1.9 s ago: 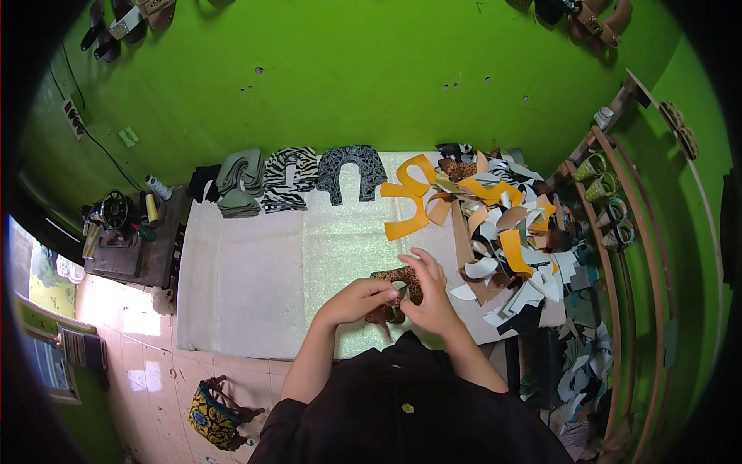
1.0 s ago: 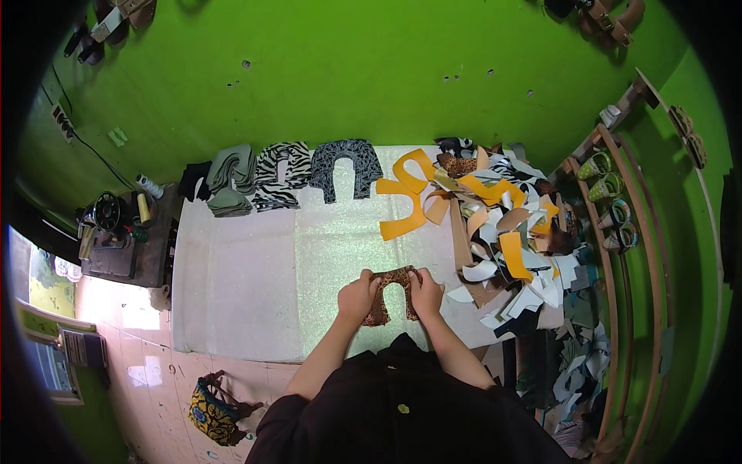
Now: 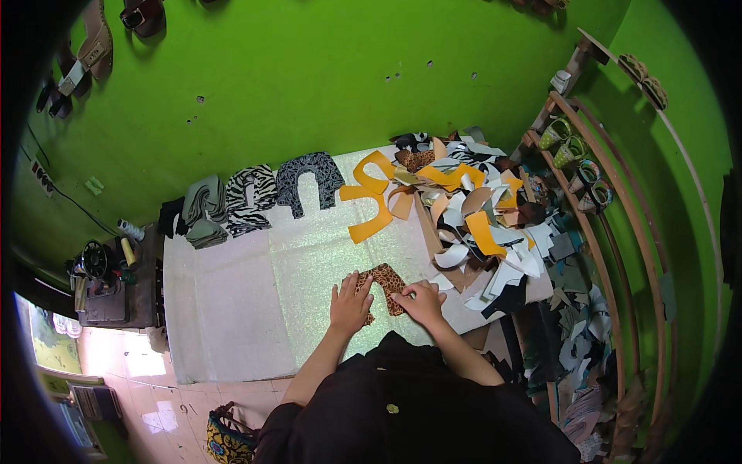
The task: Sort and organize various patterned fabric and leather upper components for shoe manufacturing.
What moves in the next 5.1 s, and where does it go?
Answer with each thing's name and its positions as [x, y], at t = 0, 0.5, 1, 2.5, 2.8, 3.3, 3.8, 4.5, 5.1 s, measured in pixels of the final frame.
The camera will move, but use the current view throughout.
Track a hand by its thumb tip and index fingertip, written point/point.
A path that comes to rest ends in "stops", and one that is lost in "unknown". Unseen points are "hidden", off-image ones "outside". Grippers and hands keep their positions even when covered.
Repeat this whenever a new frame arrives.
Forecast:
leopard-print upper piece: hidden hidden hidden [419, 284] [403, 248] [372, 306] [354, 262] [370, 266] [373, 269]
left hand: [371, 297]/[370, 276] [370, 296]/[366, 278] [406, 255]/[407, 249] [369, 265]/[375, 251] [383, 282]/[392, 274] [275, 287]/[279, 279] [362, 286]/[363, 278] [352, 293]/[349, 295] [350, 292]/[342, 278]
right hand: [394, 299]/[407, 295] [386, 308]/[391, 283] [509, 233]/[513, 214] [443, 288]/[431, 278] [403, 286]/[405, 247] [408, 271]/[408, 264] [402, 259]/[403, 254] [382, 278]/[385, 270] [395, 284]/[395, 264]

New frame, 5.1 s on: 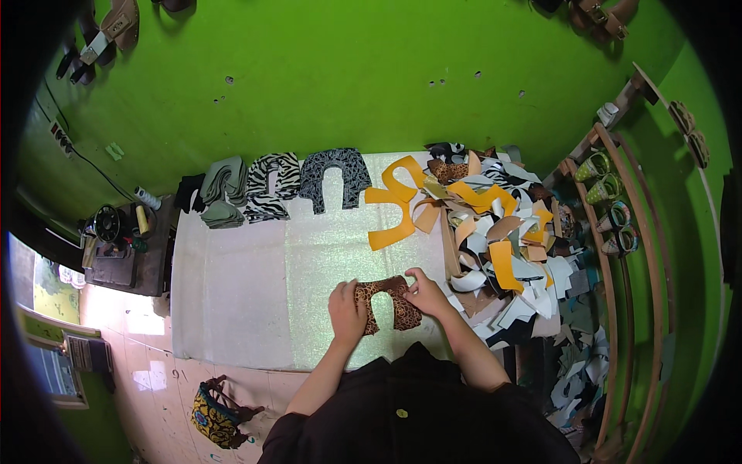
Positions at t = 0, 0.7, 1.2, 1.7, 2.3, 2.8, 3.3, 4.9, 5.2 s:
leopard-print upper piece: [385, 293] [409, 305] [409, 305] [409, 305] [409, 305] [409, 305] hidden hidden hidden
leopard-print upper piece: hidden hidden hidden [568, 196] [476, 301] [417, 300] [383, 294] [390, 289] [389, 293]
left hand: [358, 298]/[352, 283] [376, 294]/[377, 274] [427, 268]/[425, 259] [425, 266]/[423, 259] [414, 293]/[416, 284] [373, 286]/[375, 278] [355, 297]/[349, 301] [381, 300]/[366, 279] [373, 299]/[361, 284]
right hand: [405, 296]/[408, 275] [386, 308]/[392, 283] [527, 205]/[528, 199] [557, 193]/[557, 185] [461, 285]/[455, 260] [406, 281]/[401, 278] [387, 286]/[404, 295] [387, 303]/[396, 276] [393, 296]/[398, 272]

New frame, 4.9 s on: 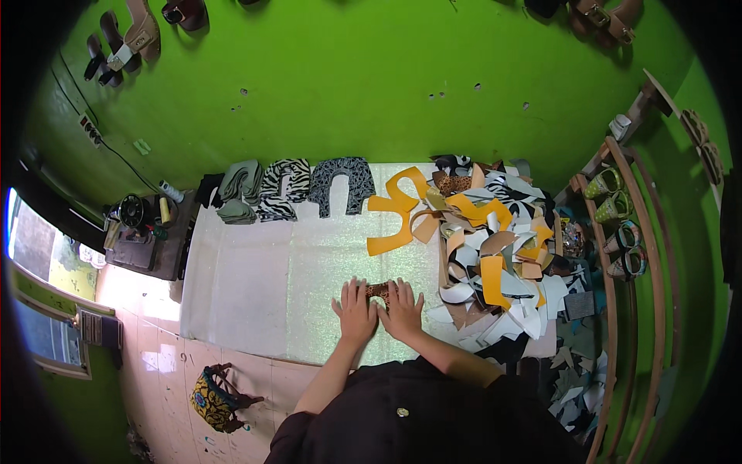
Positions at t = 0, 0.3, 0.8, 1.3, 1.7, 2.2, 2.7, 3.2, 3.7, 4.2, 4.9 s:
leopard-print upper piece: hidden hidden hidden hidden [559, 239] [434, 296] [403, 303] [389, 303] [380, 314] [389, 311] [382, 298]
left hand: [375, 303]/[362, 282] [367, 301]/[358, 286] [377, 295]/[376, 279] [339, 273]/[332, 254] [356, 272]/[358, 269] [432, 294]/[430, 280] [396, 301]/[407, 305] [363, 302]/[359, 290] [376, 316]/[374, 304] [379, 307]/[383, 299] [366, 301]/[371, 295]
right hand: [381, 307]/[393, 282] [387, 301]/[395, 278] [380, 307]/[389, 276] [549, 270]/[559, 251] [556, 248]/[556, 247] [440, 294]/[432, 288] [410, 306]/[410, 295] [413, 299]/[418, 299] [392, 308]/[395, 309] [381, 312]/[384, 300] [427, 286]/[456, 252]

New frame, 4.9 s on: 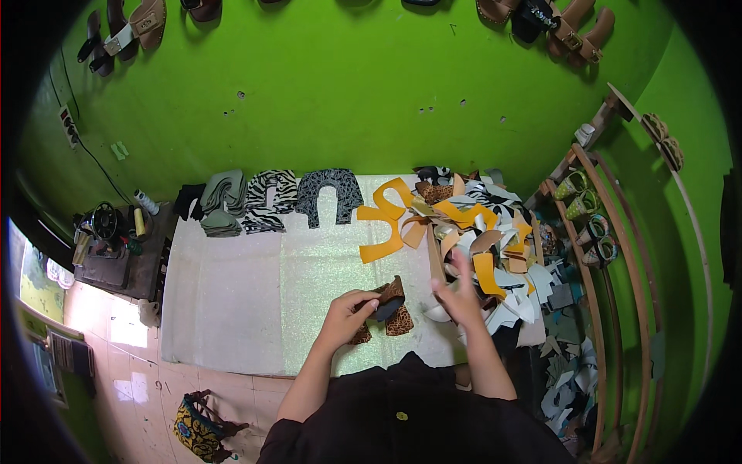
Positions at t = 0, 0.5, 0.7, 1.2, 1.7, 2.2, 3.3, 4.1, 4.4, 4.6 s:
leopard-print upper piece: [387, 299] [373, 301] [374, 302] [373, 304] [370, 298] [369, 306] stops
left hand: [375, 301]/[377, 296] [358, 302]/[357, 301] [358, 296]/[352, 290] [365, 308]/[344, 288] [370, 319]/[352, 292] [373, 341]/[364, 309] [486, 253]/[489, 236] [472, 263]/[466, 262] [486, 257]/[488, 240] [475, 260]/[471, 251]
right hand: [431, 282]/[454, 250] [388, 302]/[390, 301] [389, 293]/[396, 295] [388, 296]/[396, 296] [386, 303]/[389, 284] [375, 312]/[376, 292] [471, 275]/[471, 264] [474, 263]/[472, 260] [475, 276]/[470, 269] [480, 271]/[475, 263]

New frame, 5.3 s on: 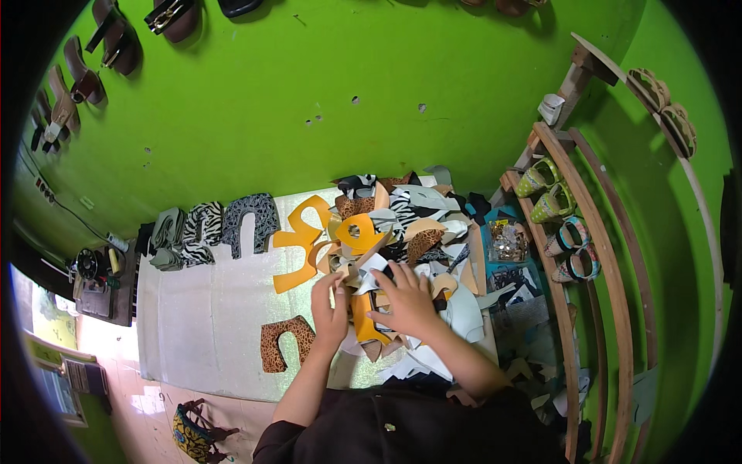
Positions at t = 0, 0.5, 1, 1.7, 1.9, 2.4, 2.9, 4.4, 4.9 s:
leopard-print upper piece: [356, 205] [356, 205] [349, 208] [366, 250] [363, 253] [365, 252] [367, 248] [300, 306] [306, 291]
bunch of leopard-print pieces: hidden hidden hidden [387, 183] [397, 191] [392, 165] [359, 206] [349, 236] [380, 313]
gray fabric piece: hidden hidden hidden hidden hidden hidden hidden [338, 212] [342, 263]
pile of mixed fabric and leather cutouts: [412, 269] [396, 273] [405, 268] stops
left hand: [342, 291]/[339, 275] [380, 309]/[372, 287] [345, 280]/[348, 272] [361, 248]/[364, 242] [363, 255]/[365, 250] [365, 254]/[366, 249] [370, 256]/[370, 248] [306, 301]/[304, 287] [324, 287]/[325, 280]
right hand: [373, 313]/[376, 271] [366, 221]/[366, 212] [366, 215]/[372, 210] [393, 177]/[394, 173] [407, 188]/[421, 184] [404, 160]/[400, 156] [347, 186]/[353, 188] [355, 203]/[353, 201] [405, 289]/[404, 284]

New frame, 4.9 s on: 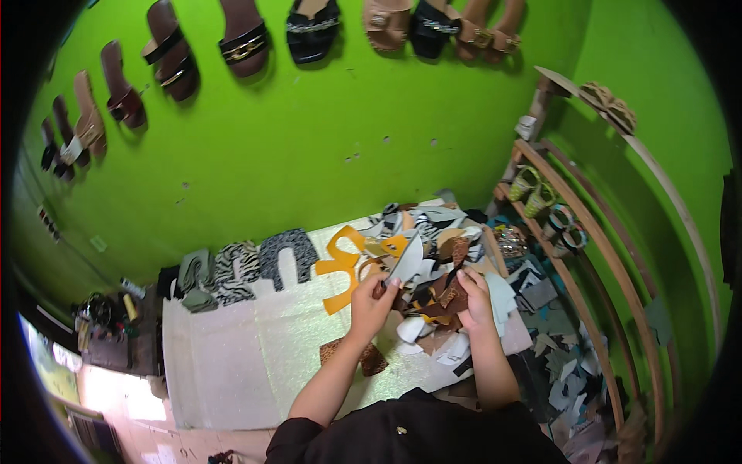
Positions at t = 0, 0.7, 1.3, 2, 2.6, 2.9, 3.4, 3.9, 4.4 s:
leopard-print upper piece: [383, 290] [315, 355] [263, 378] [302, 355] [315, 375] [319, 376] [345, 367] [343, 360] [354, 362]
bunch of leopard-print pieces: [446, 292] [375, 348] [313, 383] [303, 385] stops
left hand: [397, 283]/[393, 280] [311, 341]/[305, 330] [258, 374]/[247, 358] [295, 364]/[294, 347] [311, 367]/[309, 355] [324, 376]/[328, 359] [340, 363]/[345, 347] [328, 356]/[329, 349] [346, 360]/[332, 332]
right hand: [459, 272]/[456, 270] [376, 329]/[373, 325] [322, 372]/[318, 356] [327, 356]/[322, 350] [320, 382]/[310, 364] [330, 371]/[323, 359] [348, 367]/[338, 349] [359, 358]/[362, 354] [344, 359]/[342, 355]

